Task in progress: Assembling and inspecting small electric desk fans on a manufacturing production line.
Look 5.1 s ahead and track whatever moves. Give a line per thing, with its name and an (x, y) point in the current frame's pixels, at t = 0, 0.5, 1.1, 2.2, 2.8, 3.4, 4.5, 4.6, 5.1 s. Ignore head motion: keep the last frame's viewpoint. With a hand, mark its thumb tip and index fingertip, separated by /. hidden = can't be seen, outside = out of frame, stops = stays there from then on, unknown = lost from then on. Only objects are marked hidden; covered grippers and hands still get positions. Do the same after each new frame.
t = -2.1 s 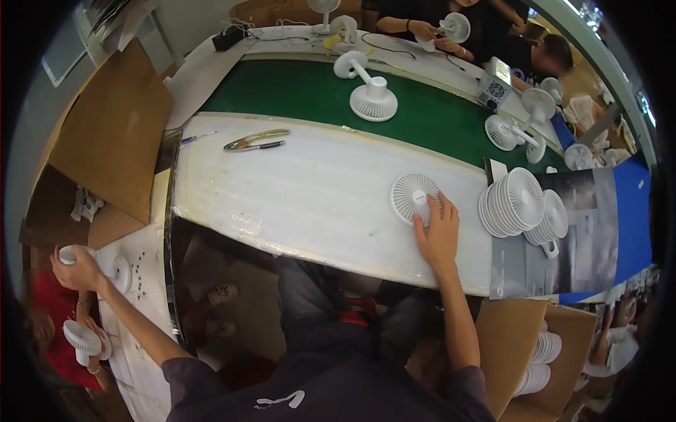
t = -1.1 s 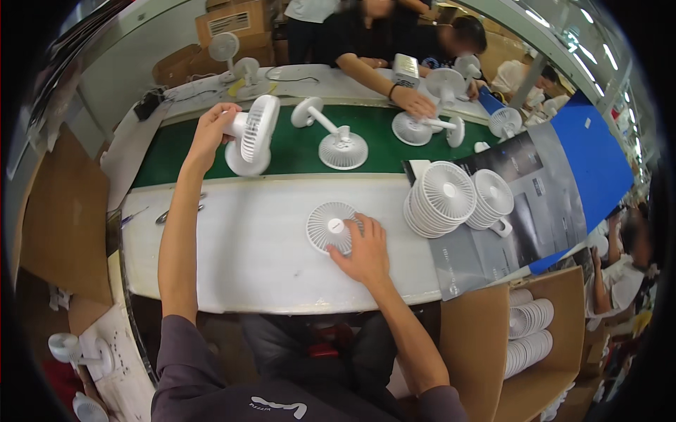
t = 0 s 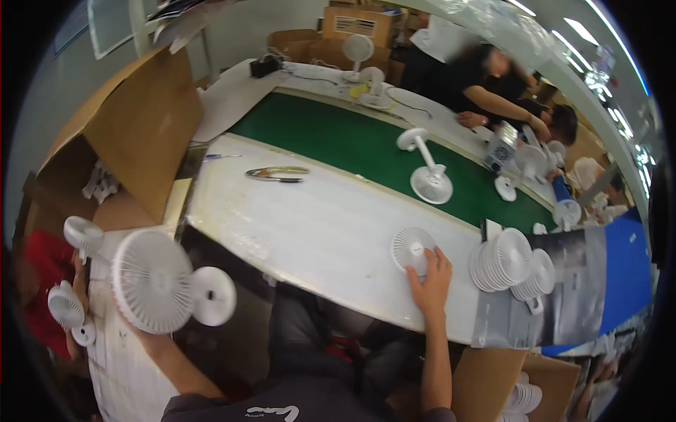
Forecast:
white desk fan: (169, 285) (94, 322) (109, 336) stops
white desk fan: (427, 170) (427, 170) (427, 170) (363, 203) (372, 221) (366, 216) (342, 345) (345, 348) (343, 351)
round white fan grille: (414, 250) (414, 250) (414, 250) (414, 250) (414, 250) (402, 253) (353, 336) (354, 337) (349, 340)
left hand: (116, 279)/(120, 261) (76, 340)/(78, 340) (389, 205)/(394, 193) (362, 175)/(365, 170) (351, 219)/(353, 187) (362, 222)/(355, 181) (336, 322)/(337, 298) (330, 317)/(336, 302) (315, 310)/(335, 315)
right hand: (410, 269)/(427, 252) (414, 270)/(428, 252) (410, 269)/(428, 253) (407, 267)/(425, 254) (400, 275)/(422, 253) (392, 278)/(416, 250) (331, 363)/(364, 324) (330, 364)/(362, 325) (331, 364)/(357, 325)

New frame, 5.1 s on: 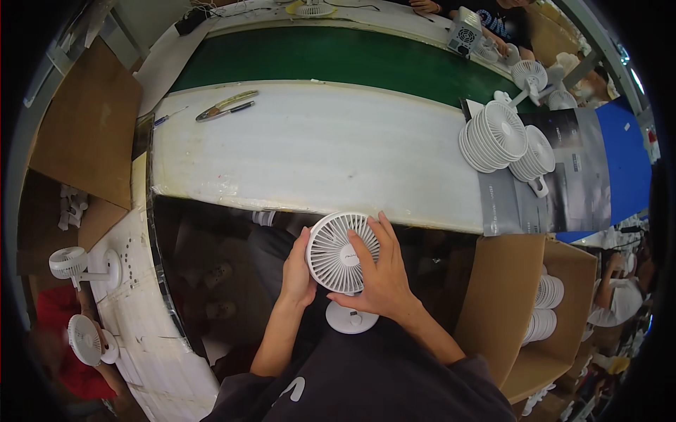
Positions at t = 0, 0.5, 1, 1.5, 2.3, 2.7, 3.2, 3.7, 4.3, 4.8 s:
white desk fan: (345, 268) (361, 249) (375, 258) (385, 259) (350, 268) (335, 280) (353, 279) (337, 297) (335, 298) (288, 296)
round white fan grille: (346, 253) (380, 228) (405, 223) (415, 224) (373, 243) (335, 268) (356, 273) (322, 286) (318, 286) (257, 293)
left hand: (302, 231)/(327, 231) (364, 260)/(345, 189) (403, 262)/(367, 179) (418, 260)/(375, 179) (360, 282)/(353, 186) (330, 276)/(339, 201) (352, 298)/(359, 234) (305, 287)/(322, 241) (299, 289)/(318, 252) unknown
right hand: (337, 287)/(350, 233) (354, 272)/(391, 200) (393, 287)/(386, 197) (410, 289)/(389, 198) (351, 306)/(374, 199) (338, 303)/(338, 234) (377, 239)/(363, 242) (319, 312)/(310, 262) (326, 328)/(307, 275) unknown

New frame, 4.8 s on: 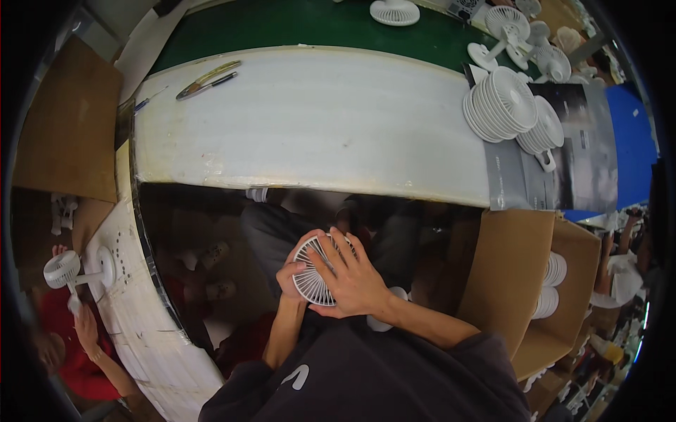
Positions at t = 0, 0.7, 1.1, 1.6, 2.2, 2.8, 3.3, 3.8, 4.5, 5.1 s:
white desk fan: (282, 281) (171, 276) (87, 316) (81, 310) stops
white desk fan: (393, 11) (393, 11) (393, 11) (393, 11) (393, 11) outside outside (348, 7) (335, 136) (322, 215)
round white fan grille: (252, 279) (151, 292) hidden hidden hidden hidden hidden hidden hidden hidden

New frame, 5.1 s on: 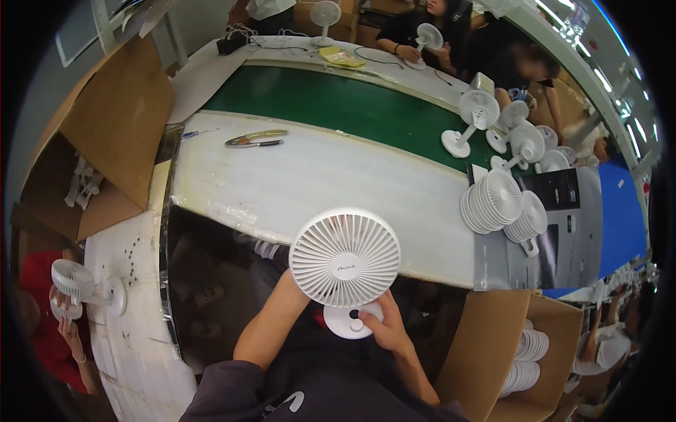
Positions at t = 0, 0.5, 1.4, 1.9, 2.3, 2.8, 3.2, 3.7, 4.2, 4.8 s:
white desk fan: (345, 270) (346, 292) (300, 319) (125, 247) (96, 320) (90, 337) (94, 342) stops
white desk fan: hidden hidden hidden hidden hidden (405, 68) (405, 68) (386, 122) (358, 86) (342, 154)
round white fan grille: hidden hidden hidden (504, 196) (504, 195) (498, 196) (420, 208) (404, 216) (395, 218) (395, 218)
left hand: (324, 251)/(340, 231) (328, 266)/(332, 250) (269, 332)/(271, 301) (124, 268)/(106, 253) (97, 336)/(80, 328) (87, 345)/(79, 348) (82, 322)/(73, 329) (365, 147)/(378, 127) (341, 65)/(337, 72) (337, 119)/(330, 109)
right hand: (360, 317)/(359, 304) (359, 340)/(358, 334) (343, 354)/(329, 354) (470, 248)/(483, 231) (495, 219)/(505, 207) (493, 212)/(501, 207) (440, 207)/(448, 196) (421, 214)/(432, 201) (418, 211)/(427, 199) (407, 226)/(420, 210)

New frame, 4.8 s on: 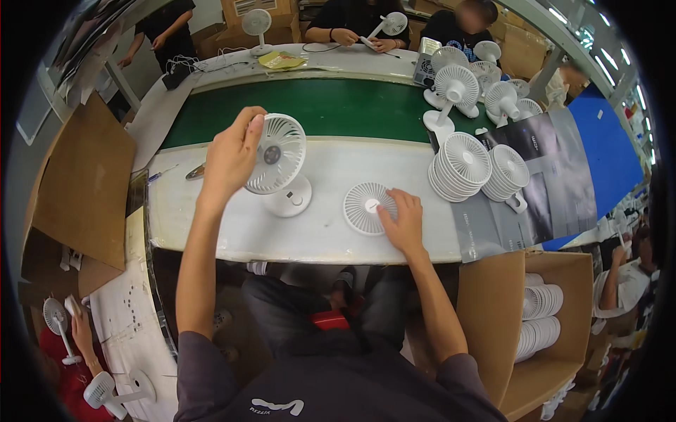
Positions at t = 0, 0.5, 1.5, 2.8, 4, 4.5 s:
white desk fan: (276, 164) (273, 163) (320, 302) (351, 303) (321, 317) (330, 334)
round white fan grille: (370, 208) (365, 206) (345, 279) (409, 266) (330, 306) (332, 325)
left hand: (265, 130)/(260, 121) (270, 160)/(253, 129) (325, 280)/(316, 245) (387, 314)/(344, 233) (306, 312)/(318, 260) (307, 323)/(320, 285)
right hand: (376, 214)/(387, 194) (351, 233)/(363, 195) (329, 319)/(332, 257) (383, 340)/(366, 246) (330, 338)/(313, 287) (319, 357)/(307, 311)

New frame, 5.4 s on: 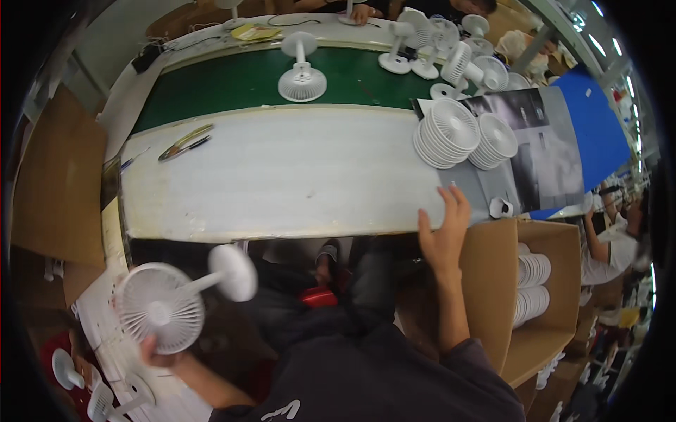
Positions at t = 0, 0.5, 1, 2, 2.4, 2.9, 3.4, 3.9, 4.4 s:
white desk fan: (180, 299) (83, 346) (82, 354) stops
white desk fan: (302, 73) (302, 73) (302, 73) (296, 73) (300, 64) (266, 153) (267, 148) (296, 263) (329, 279)
round white fan grille: (455, 124) (455, 126) (449, 125) (357, 166) (357, 167) (357, 167) (354, 171) (356, 234) (337, 254)
left hand: (149, 341)/(120, 290) (60, 339)/(49, 340) (64, 346)/(55, 347) (285, 81)/(291, 67) (271, 59)/(282, 53) (242, 123)/(245, 107) (268, 146)/(245, 114) (280, 244)/(256, 203) (323, 260)/(307, 219)
right hand: (423, 215)/(439, 190) (452, 169)/(462, 148) (453, 148)/(460, 136) (369, 170)/(378, 156) (363, 171)/(375, 152) (351, 194)/(367, 160) (346, 197)/(364, 153) (343, 294)/(375, 201) (327, 299)/(340, 228)

